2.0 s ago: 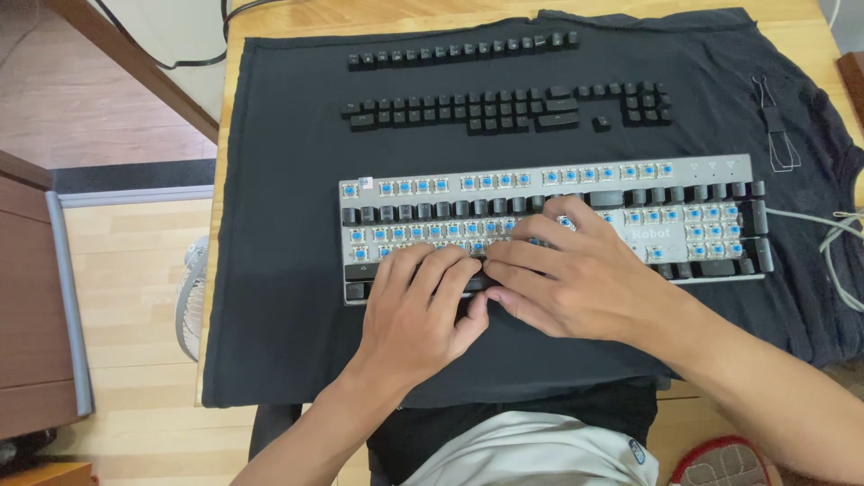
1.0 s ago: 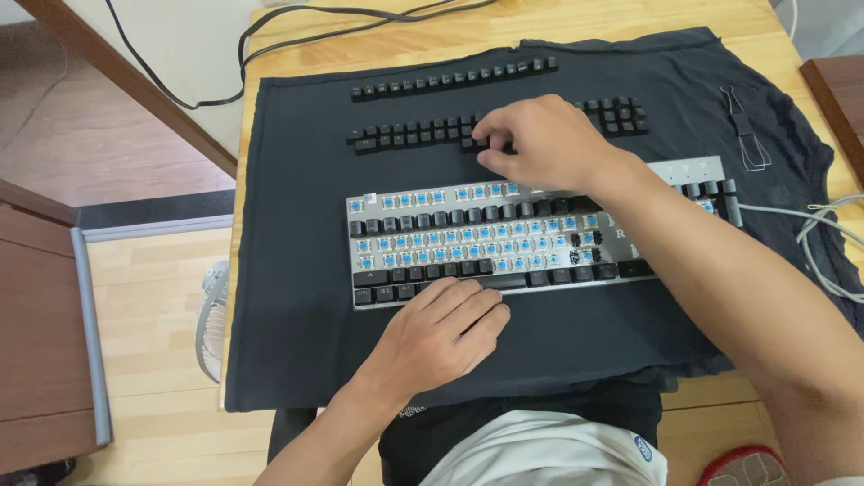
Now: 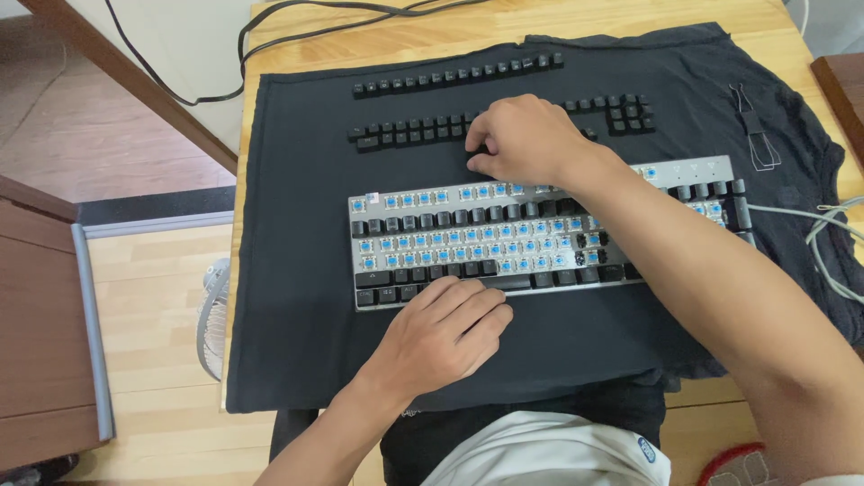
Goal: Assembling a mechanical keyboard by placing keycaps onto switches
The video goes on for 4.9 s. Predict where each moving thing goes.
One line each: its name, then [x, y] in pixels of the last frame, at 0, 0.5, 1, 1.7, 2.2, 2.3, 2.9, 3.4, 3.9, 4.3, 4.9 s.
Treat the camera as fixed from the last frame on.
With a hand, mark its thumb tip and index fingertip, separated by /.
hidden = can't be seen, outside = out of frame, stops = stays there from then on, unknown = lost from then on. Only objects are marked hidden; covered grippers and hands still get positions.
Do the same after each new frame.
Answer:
small black keycap: [482, 149] [498, 189] [506, 263] [507, 265] [510, 263] stops
small black keycap: [488, 140] [488, 140] [488, 140] [488, 140] [488, 140] [488, 140] [488, 140] [489, 139] [494, 156] [500, 173] [509, 201]
left hand: [499, 316]/[510, 309] [497, 304]/[513, 270] [505, 290]/[501, 253] [504, 292]/[496, 262] [505, 308]/[510, 271] [514, 313]/[521, 282] [541, 277]/[509, 213] [486, 149]/[487, 131] [485, 150]/[483, 139] [481, 157]/[479, 148] [525, 210]/[528, 203]
right hand: [480, 161]/[476, 151] [511, 196]/[505, 191] [519, 268]/[505, 263] [515, 289]/[508, 270] [521, 289]/[518, 270] [522, 287]/[513, 268] [532, 302]/[530, 257] [529, 302]/[527, 273] [528, 303]/[527, 274] [528, 304]/[523, 275] [549, 292]/[553, 269]

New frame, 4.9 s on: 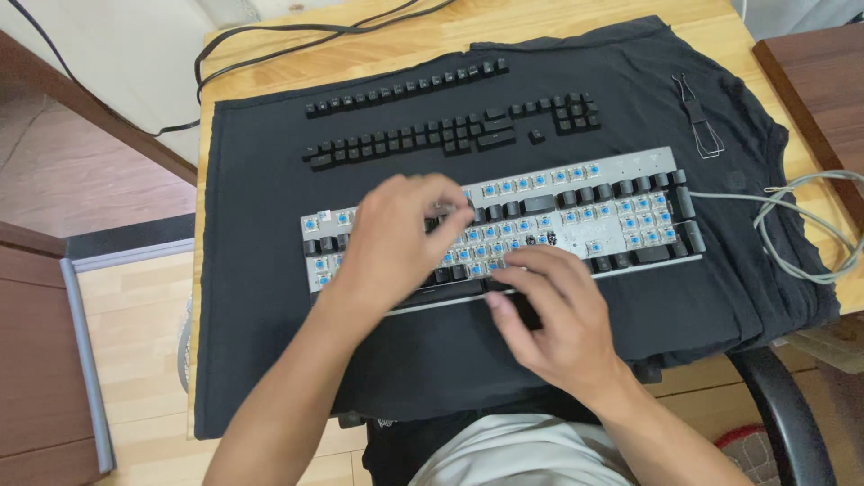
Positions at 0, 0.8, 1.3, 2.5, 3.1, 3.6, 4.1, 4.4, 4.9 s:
small black keycap: [447, 209] [478, 269] hidden [478, 268] [478, 268] [478, 268] [478, 268] [478, 268] hidden
small black keycap: [450, 147] [450, 147] [450, 147] [450, 146] [450, 147] [448, 148] [445, 148] [443, 148] [485, 265]
left hand: [463, 217]/[466, 210] [473, 268]/[477, 266] [475, 282]/[480, 270] [443, 152]/[452, 145] [439, 153]/[445, 144] [442, 153]/[429, 152] [439, 158]/[428, 156] [440, 152]/[441, 150] [478, 268]/[481, 277]
right hand: [491, 296]/[492, 273] [493, 291]/[490, 273] [495, 290]/[494, 271] [503, 323]/[498, 319] stops

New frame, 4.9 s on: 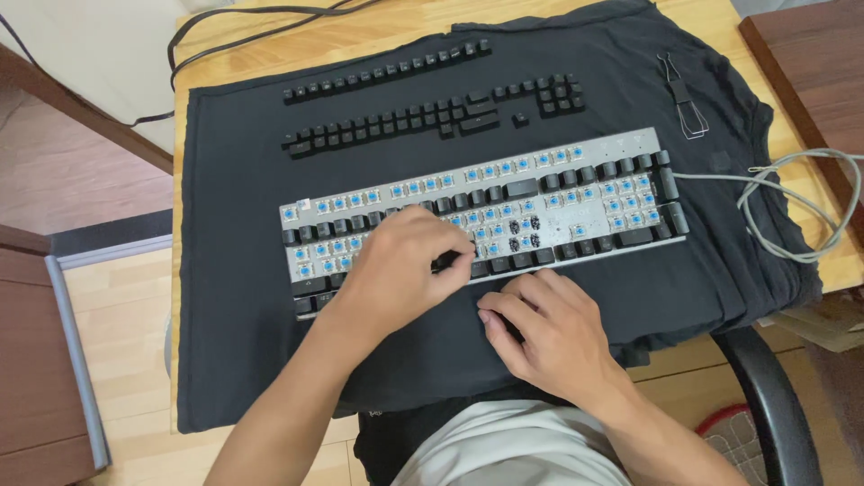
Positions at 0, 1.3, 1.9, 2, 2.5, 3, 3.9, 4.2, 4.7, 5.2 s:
small black keycap: [447, 130] [447, 130] [447, 130] [447, 130] [449, 131] [453, 133] [504, 228] [492, 246] stops
left hand: [461, 255]/[464, 265] [467, 278]/[476, 253] [467, 289]/[477, 252] [466, 290]/[476, 254] [464, 291]/[476, 256] [464, 292]/[475, 257] [471, 293]/[479, 252] [469, 292]/[478, 253] [470, 292]/[479, 254] [470, 292]/[487, 272]
right hand: [487, 308]/[483, 306] [487, 308]/[482, 306] [474, 175]/[479, 167] [467, 157]/[465, 146] [451, 143]/[449, 127] [453, 147]/[451, 135] [514, 239]/[512, 224] [502, 251]/[496, 242] [499, 265]/[491, 246] [496, 275]/[490, 249]

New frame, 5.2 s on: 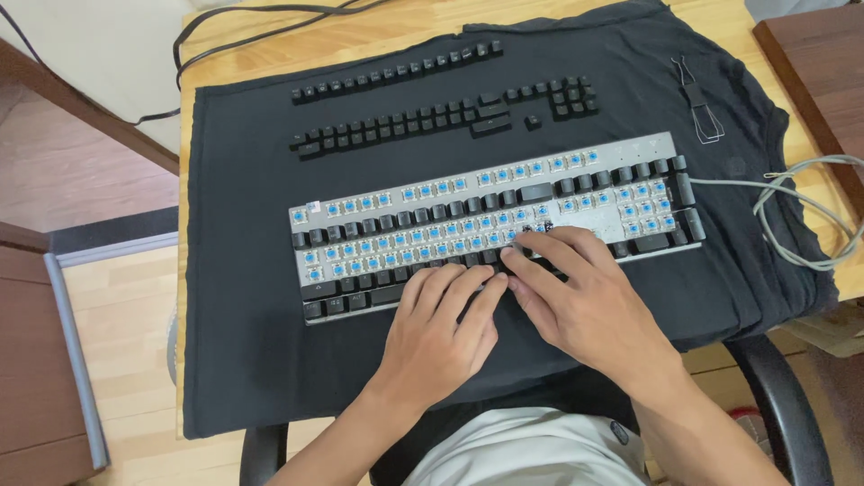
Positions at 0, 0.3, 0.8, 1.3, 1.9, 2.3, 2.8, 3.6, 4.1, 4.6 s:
long black shift keycap: [490, 126] [490, 126] [490, 126] [489, 128] [492, 134] [493, 138] [508, 146] [542, 244] stops
left hand: [483, 299]/[501, 279] [483, 303]/[499, 282] [476, 302]/[493, 284] [474, 304]/[495, 286] [475, 305]/[494, 285] [476, 305]/[495, 285] [494, 307]/[496, 282] [521, 276]/[532, 251] stops
right hand: [510, 283]/[504, 256] [510, 284]/[504, 252] [519, 268]/[531, 273] [499, 138]/[489, 122] [499, 143]/[493, 124] [502, 144]/[493, 127] [520, 149]/[506, 137] [561, 243]/[547, 243] [560, 256]/[549, 250] [548, 278]/[545, 255]

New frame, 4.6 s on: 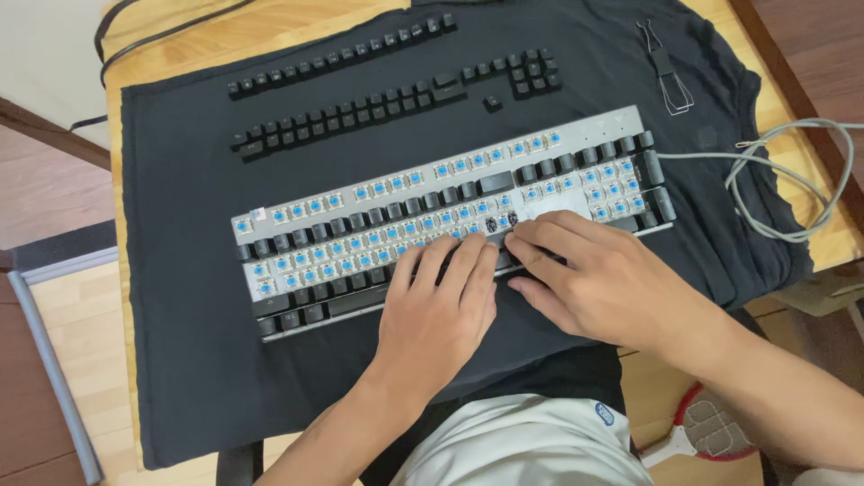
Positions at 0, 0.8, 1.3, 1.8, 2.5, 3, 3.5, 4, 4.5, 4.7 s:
small black arrow keycap: [491, 103] [497, 100] [500, 98] [498, 96] [579, 217] [565, 219] stops
left hand: [490, 277]/[496, 248] [476, 276]/[487, 255] [476, 277]/[487, 254] [477, 277]/[489, 255] [525, 262]/[530, 222] [563, 251]/[552, 224] [559, 249]/[551, 220] [560, 253]/[545, 220] stops
right hand: [515, 276]/[511, 251] [500, 122]/[495, 107] [507, 106]/[487, 99] [503, 107]/[485, 91] [591, 240]/[575, 216] [576, 224]/[563, 223] [575, 247]/[564, 234] [568, 246]/[561, 233] [566, 247]/[563, 225] [563, 244]/[564, 225]

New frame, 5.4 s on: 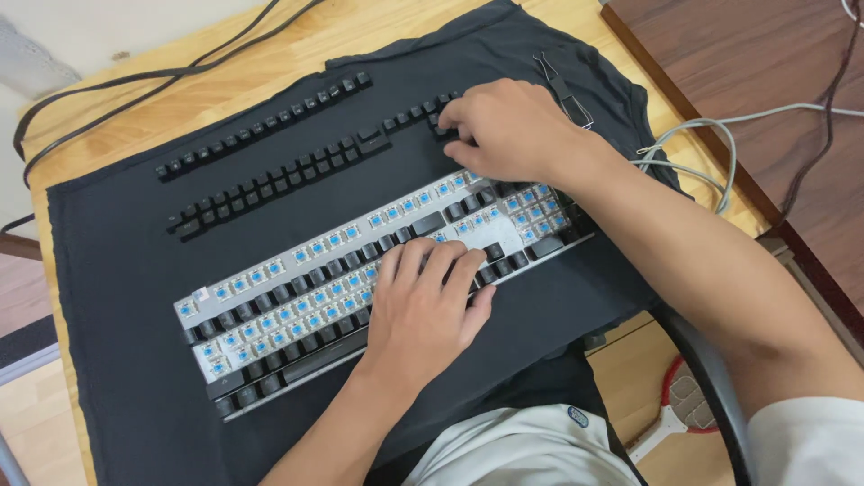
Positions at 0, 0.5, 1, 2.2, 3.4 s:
small black numpad keycap: [450, 131] [445, 134] [449, 132] [529, 232] [528, 231]
left hand: [488, 283]/[477, 261] [487, 283]/[477, 259] [488, 285]/[479, 258] [491, 292]/[502, 253] [494, 293]/[505, 255]
right hand: [455, 146]/[447, 129] [450, 143]/[445, 132] [446, 146]/[446, 131] [544, 248]/[532, 237] [544, 259]/[534, 239]

